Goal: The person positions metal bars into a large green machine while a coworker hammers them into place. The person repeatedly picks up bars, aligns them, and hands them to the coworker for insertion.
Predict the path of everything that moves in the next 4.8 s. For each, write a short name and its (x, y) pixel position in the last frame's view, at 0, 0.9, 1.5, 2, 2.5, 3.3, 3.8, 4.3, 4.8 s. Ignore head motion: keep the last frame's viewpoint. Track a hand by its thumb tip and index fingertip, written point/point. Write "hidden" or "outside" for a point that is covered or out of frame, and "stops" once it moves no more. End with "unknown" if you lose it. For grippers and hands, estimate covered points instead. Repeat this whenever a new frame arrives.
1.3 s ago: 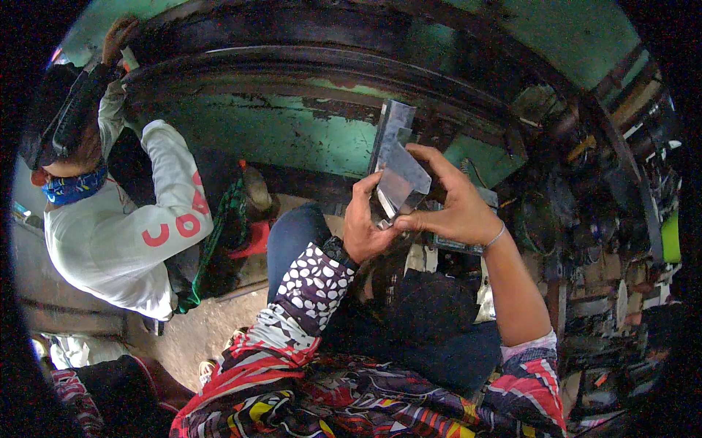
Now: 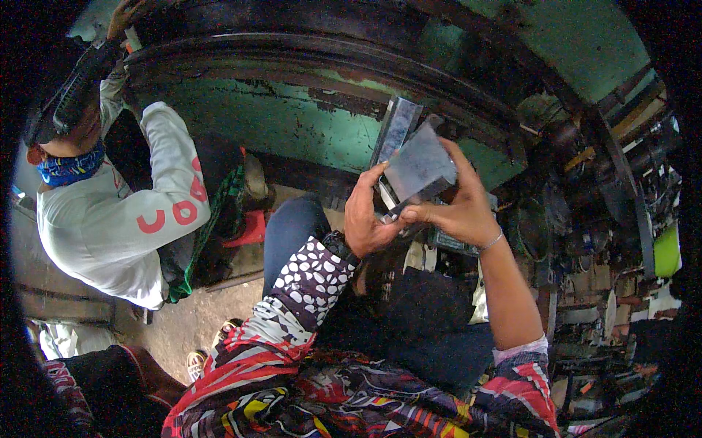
folded sheet-metal channel: (419, 168) (413, 178) (416, 177) (418, 176) (417, 176) (416, 177) (421, 181) (420, 184) (424, 185)
right hand: (399, 218)/(420, 141) (398, 225)/(421, 145) (401, 228)/(424, 147) (403, 227)/(425, 148) (401, 229)/(424, 149) (399, 230)/(424, 149) (396, 233)/(416, 165) (399, 237)/(417, 163) (399, 232)/(422, 165)

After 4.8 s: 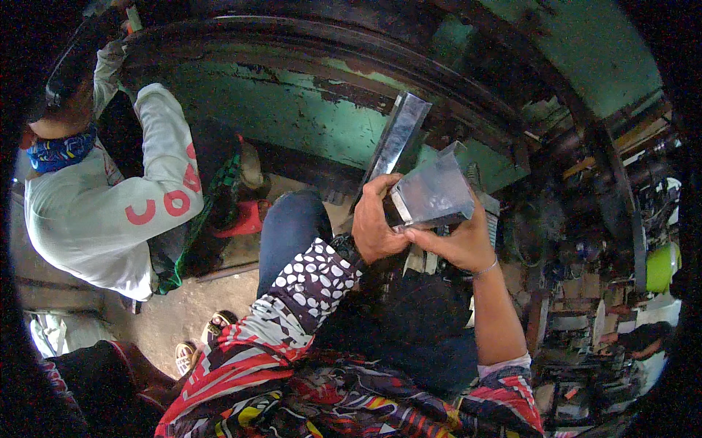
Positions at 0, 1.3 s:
folded sheet-metal channel: (433, 191) (444, 201)
left hand: (424, 226)/(390, 174) (423, 230)/(404, 180)
right hand: (407, 237)/(432, 170) (416, 244)/(438, 188)

